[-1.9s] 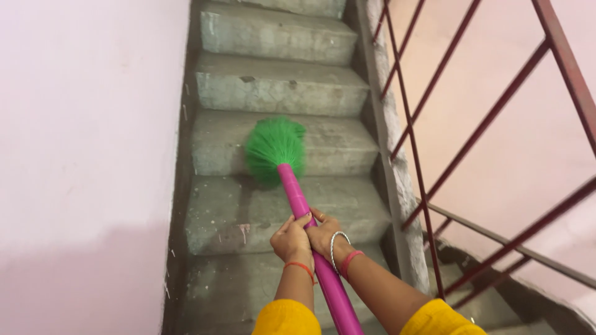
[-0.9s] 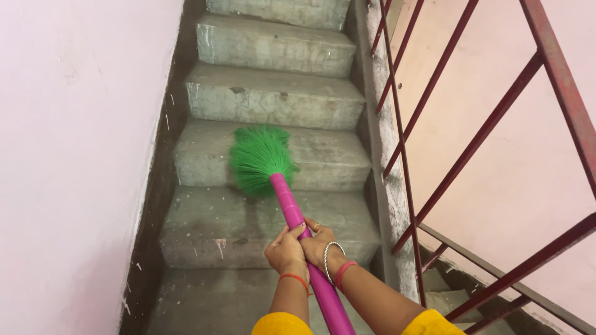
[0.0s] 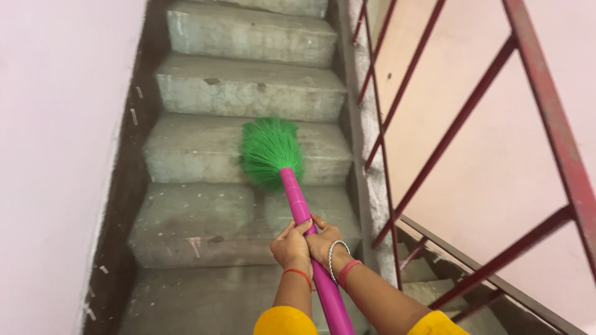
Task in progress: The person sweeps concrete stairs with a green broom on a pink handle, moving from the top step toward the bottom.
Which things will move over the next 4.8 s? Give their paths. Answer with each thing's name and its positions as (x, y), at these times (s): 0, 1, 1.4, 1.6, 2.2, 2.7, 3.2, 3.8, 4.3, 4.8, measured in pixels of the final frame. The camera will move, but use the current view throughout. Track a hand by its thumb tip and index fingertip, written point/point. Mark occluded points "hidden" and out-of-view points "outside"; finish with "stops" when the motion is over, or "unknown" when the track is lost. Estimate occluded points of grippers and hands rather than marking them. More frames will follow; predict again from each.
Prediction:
green broom with pink handle: (296, 199) (341, 207) (320, 206) (324, 208) (330, 220) (338, 241) (302, 271) (287, 308) (307, 316) (302, 320)
left hand: (307, 223)/(296, 220) (351, 231)/(338, 227) (332, 232)/(319, 227) (337, 234)/(324, 230) (342, 247)/(330, 241) (348, 275)/(336, 267) (307, 310)/(297, 300) outside outside outside
right hand: (303, 237)/(312, 212) (342, 240)/(354, 222) (325, 243)/(334, 221) (329, 248)/(339, 224) (336, 261)/(345, 236) (340, 283)/(355, 261) (301, 321)/(321, 294) outside/(305, 329) outside outside

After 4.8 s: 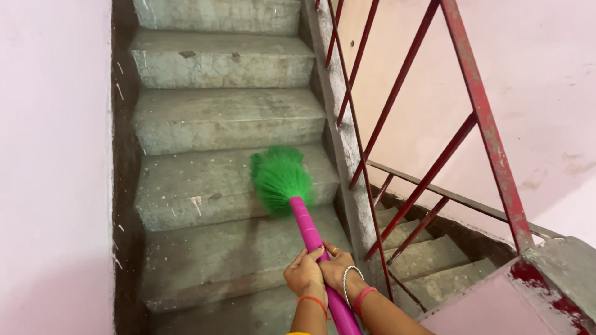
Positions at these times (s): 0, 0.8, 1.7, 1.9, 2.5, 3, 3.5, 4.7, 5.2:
green broom with pink handle: (306, 226) (318, 225) (327, 229) (319, 232) (336, 235) (314, 230) (315, 229) (315, 229) (290, 230)
left hand: (320, 249)/(309, 245) (332, 248)/(322, 244) (339, 252)/(325, 249) (332, 255)/(318, 252) (350, 257)/(336, 253) (328, 252)/(315, 248) (328, 250)/(315, 248) (327, 252)/(317, 247) (303, 252)/(292, 249)
right hand: (313, 260)/(324, 240) (326, 259)/(334, 240) (331, 263)/(340, 243) (326, 265)/(333, 246) (341, 267)/(349, 250) (320, 261)/(329, 244) (322, 256)/(327, 242) (322, 262)/(329, 243) (297, 262)/(305, 242)

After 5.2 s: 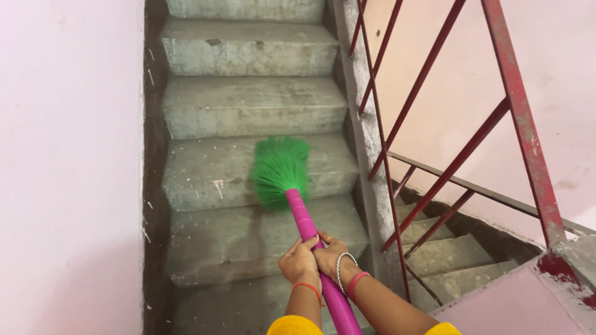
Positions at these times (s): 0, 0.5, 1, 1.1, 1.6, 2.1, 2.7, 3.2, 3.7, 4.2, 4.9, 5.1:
green broom with pink handle: (303, 217) (322, 219) (322, 219) (328, 220) (299, 222) (302, 228) (306, 226) (290, 223) (273, 224) (274, 225) (269, 225) (258, 225)
left hand: (314, 239)/(304, 236) (332, 242)/(321, 238) (333, 242)/(323, 237) (340, 243)/(328, 239) (310, 245)/(300, 241) (311, 253)/(300, 248) (317, 250)/(306, 247) (303, 246)/(294, 244) (283, 247)/(274, 245) (281, 249)/(276, 245) (276, 249)/(271, 244) (265, 248)/(259, 244)
right hand: (308, 249)/(317, 230) (325, 253)/(334, 233) (326, 254)/(337, 234) (334, 255)/(343, 234) (303, 256)/(314, 236) (305, 263)/(316, 242) (313, 260)/(321, 240) (297, 258)/(307, 236) (279, 257)/(291, 237) (277, 262)/(292, 240) (275, 258)/(287, 240) (262, 259)/(276, 237)

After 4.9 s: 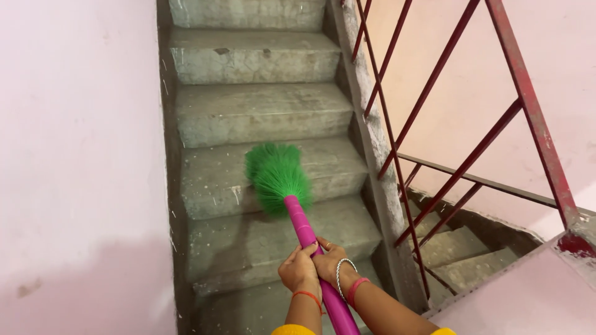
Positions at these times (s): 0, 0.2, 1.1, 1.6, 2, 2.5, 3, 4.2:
green broom with pink handle: (301, 223) (291, 223) (265, 226) (279, 225) (250, 229) (273, 225) (251, 226) (272, 220)
left hand: (313, 245)/(305, 241) (303, 244)/(293, 242) (279, 245)/(269, 245) (294, 245)/(285, 242) (266, 248)/(258, 246) (289, 246)/(279, 244) (267, 245)/(259, 243) (288, 240)/(278, 240)
right hand: (309, 255)/(317, 237) (298, 255)/(307, 234) (273, 257)/(281, 235) (291, 258)/(297, 236) (262, 262)/(268, 239) (286, 259)/(291, 236) (264, 259)/(270, 236) (285, 255)/(291, 232)

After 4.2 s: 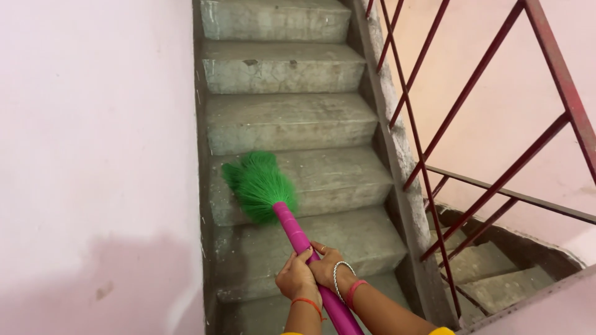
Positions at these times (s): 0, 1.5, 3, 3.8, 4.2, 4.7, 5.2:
green broom with pink handle: (292, 229) (263, 237) (257, 235) (269, 232) (285, 231) (272, 234) (294, 229)
left hand: (309, 249)/(299, 249) (278, 256)/(269, 256) (275, 252)/(265, 251) (286, 249)/(276, 249) (303, 250)/(294, 249) (288, 252)/(277, 252) (311, 249)/(298, 248)
right hand: (306, 264)/(311, 241) (277, 270)/(281, 247) (271, 267)/(273, 244) (281, 263)/(284, 241) (300, 263)/(302, 243) (285, 267)/(285, 244) (306, 262)/(309, 240)

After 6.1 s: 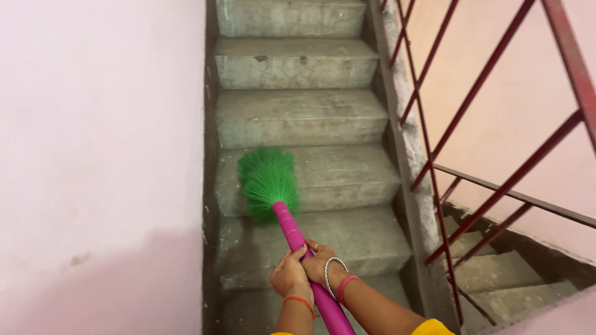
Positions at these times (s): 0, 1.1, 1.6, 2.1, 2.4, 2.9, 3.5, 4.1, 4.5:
green broom with pink handle: (290, 227) (297, 225) (303, 228) (328, 225) (329, 223) (334, 227) (317, 229) (331, 228) (321, 232)
left hand: (302, 248)/(291, 247) (313, 244)/(302, 242) (318, 248)/(308, 247) (345, 245)/(331, 242) (344, 242)/(333, 237) (350, 249)/(337, 246) (331, 250)/(321, 248) (346, 249)/(334, 246) (338, 253)/(324, 253)
right hand: (297, 260)/(303, 239) (307, 256)/(311, 235) (313, 259)/(315, 239) (338, 258)/(343, 236) (336, 254)/(341, 233) (344, 260)/(348, 240) (324, 263)/(330, 241) (338, 261)/(344, 241) (332, 267)/(337, 245)

